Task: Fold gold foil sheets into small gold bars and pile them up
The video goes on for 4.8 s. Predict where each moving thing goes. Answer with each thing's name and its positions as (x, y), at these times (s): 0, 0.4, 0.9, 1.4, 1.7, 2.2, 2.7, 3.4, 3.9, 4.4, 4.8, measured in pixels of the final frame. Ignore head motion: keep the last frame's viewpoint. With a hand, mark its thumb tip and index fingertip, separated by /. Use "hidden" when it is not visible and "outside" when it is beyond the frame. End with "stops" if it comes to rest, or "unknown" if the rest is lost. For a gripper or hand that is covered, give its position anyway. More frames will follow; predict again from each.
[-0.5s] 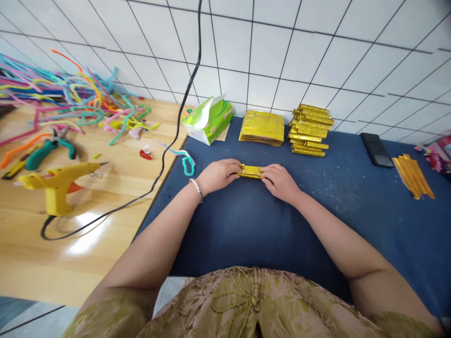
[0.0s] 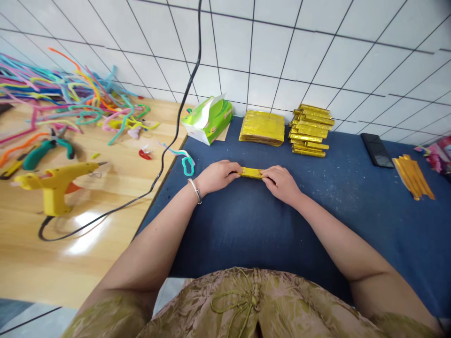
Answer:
left hand: (239, 175)/(243, 173) (239, 173)/(242, 173) (239, 168)/(241, 170) (238, 168)/(240, 170) (239, 168)/(239, 168) (239, 169)/(238, 169) (239, 170)/(239, 170) (238, 169)/(244, 170) (241, 168)/(243, 170) stops
right hand: (265, 179)/(262, 178) (266, 178)/(262, 177) (267, 172)/(262, 173) (265, 172)/(262, 173) (265, 172)/(263, 171) (265, 170)/(262, 172) (265, 171)/(263, 173) (269, 170)/(262, 168) (272, 171)/(266, 163) (269, 173)/(266, 168) (269, 171)/(272, 169)

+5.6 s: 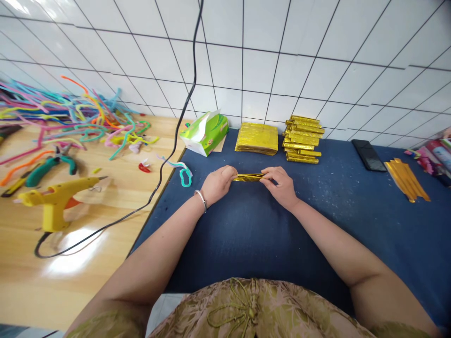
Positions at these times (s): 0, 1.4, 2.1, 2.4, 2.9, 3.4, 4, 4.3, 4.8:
folded gold foil sheet: (249, 177) (249, 180) (248, 184) (249, 184) (249, 185) (247, 184) (246, 186) stops
left hand: (235, 177)/(237, 177) (237, 181)/(241, 181) (235, 186)/(238, 189) (238, 188)/(241, 190) (243, 200)/(249, 188) (245, 206)/(248, 189) (247, 206)/(250, 188) (246, 209)/(250, 188) (241, 201)/(245, 189)
right hand: (264, 179)/(263, 180) (261, 184)/(257, 184) (261, 190)/(256, 190) (259, 192)/(255, 191) (259, 198)/(256, 196) (248, 210)/(245, 189) (241, 201)/(241, 185) (240, 207)/(243, 185) (254, 209)/(252, 190)

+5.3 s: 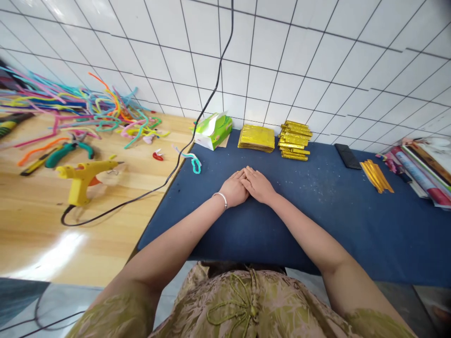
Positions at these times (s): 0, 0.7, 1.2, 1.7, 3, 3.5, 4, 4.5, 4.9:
left hand: (251, 188)/(254, 174) (241, 185)/(247, 178) (245, 183)/(249, 177) (243, 186)/(249, 176) (248, 189)/(252, 174) (244, 184)/(251, 174) (240, 181)/(247, 175) (240, 180)/(244, 177) (242, 180)/(245, 180)
right hand: (245, 181)/(245, 169) (263, 187)/(258, 176) (260, 183)/(258, 176) (252, 190)/(250, 175) (263, 182)/(257, 177) (258, 186)/(253, 174) (265, 184)/(258, 175) (264, 184)/(258, 176) (252, 189)/(249, 174)

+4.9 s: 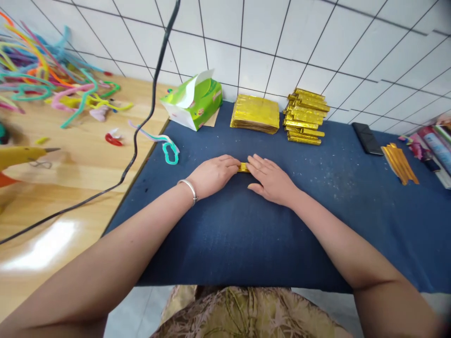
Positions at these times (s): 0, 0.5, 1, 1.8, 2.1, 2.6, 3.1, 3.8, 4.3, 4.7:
folded gold foil sheet: (244, 167) (248, 166) (249, 167) (249, 168) (248, 167) (258, 165) (252, 160) (253, 157) (253, 158) (252, 161)
left hand: (236, 173)/(241, 172) (232, 176)/(240, 171) (232, 176)/(239, 169) (236, 169)/(238, 167) (239, 173)/(239, 166) (250, 165)/(249, 165) (241, 159)/(239, 156) (239, 158)/(237, 156) (238, 161)/(238, 162) (236, 165)/(236, 165)
right hand: (251, 186)/(247, 165) (263, 182)/(254, 166) (269, 178)/(260, 168) (265, 174)/(260, 168) (267, 168)/(262, 165) (265, 168)/(261, 164) (268, 163)/(265, 159) (271, 164)/(267, 161) (270, 166)/(265, 165) (268, 167)/(264, 167)

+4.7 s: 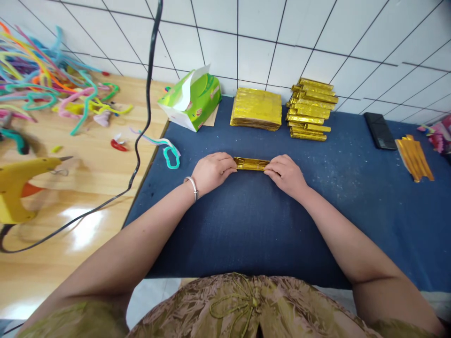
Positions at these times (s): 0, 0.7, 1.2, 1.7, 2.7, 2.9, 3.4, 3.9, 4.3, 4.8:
left hand: (236, 168)/(235, 168) (236, 165)/(237, 167) (237, 165)/(234, 164) (237, 165)/(240, 166) (241, 176)/(242, 175) (242, 174)/(240, 175) (245, 174)/(246, 161) (252, 161)/(260, 160) (240, 170)/(251, 161) (240, 172)/(245, 162)
right hand: (267, 171)/(264, 170) (268, 167)/(267, 172) (268, 168)/(270, 172) (266, 167)/(272, 171) (273, 176)/(262, 171) (271, 177)/(260, 171) (249, 204)/(241, 201) (272, 169)/(266, 154) (270, 171)/(263, 156) (270, 170)/(264, 162)

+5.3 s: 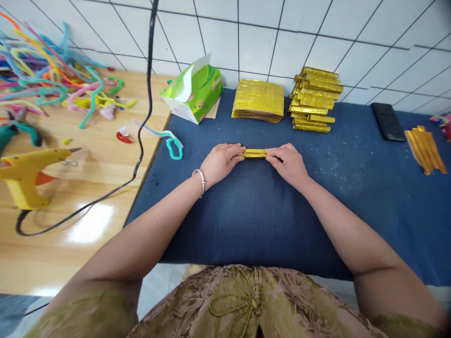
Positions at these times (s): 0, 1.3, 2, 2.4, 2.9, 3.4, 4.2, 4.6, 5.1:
folded gold foil sheet: (255, 153) (254, 153) (254, 151) (253, 151) (253, 153) (255, 155) (275, 144) (275, 147) (271, 142)
left hand: (243, 158)/(247, 156) (239, 155)/(244, 156) (242, 152)/(243, 152) (242, 149)/(242, 151) (242, 154)/(241, 153) (244, 157)/(243, 156) (269, 143)/(270, 145) (271, 146)/(272, 147) (266, 142)/(266, 140)
right hand: (269, 158)/(265, 157) (268, 154)/(266, 155) (268, 151)/(266, 154) (268, 149)/(268, 151) (266, 153)/(265, 151) (269, 155)/(267, 157) (276, 146)/(276, 146) (278, 148)/(278, 151) (281, 147)/(277, 146)

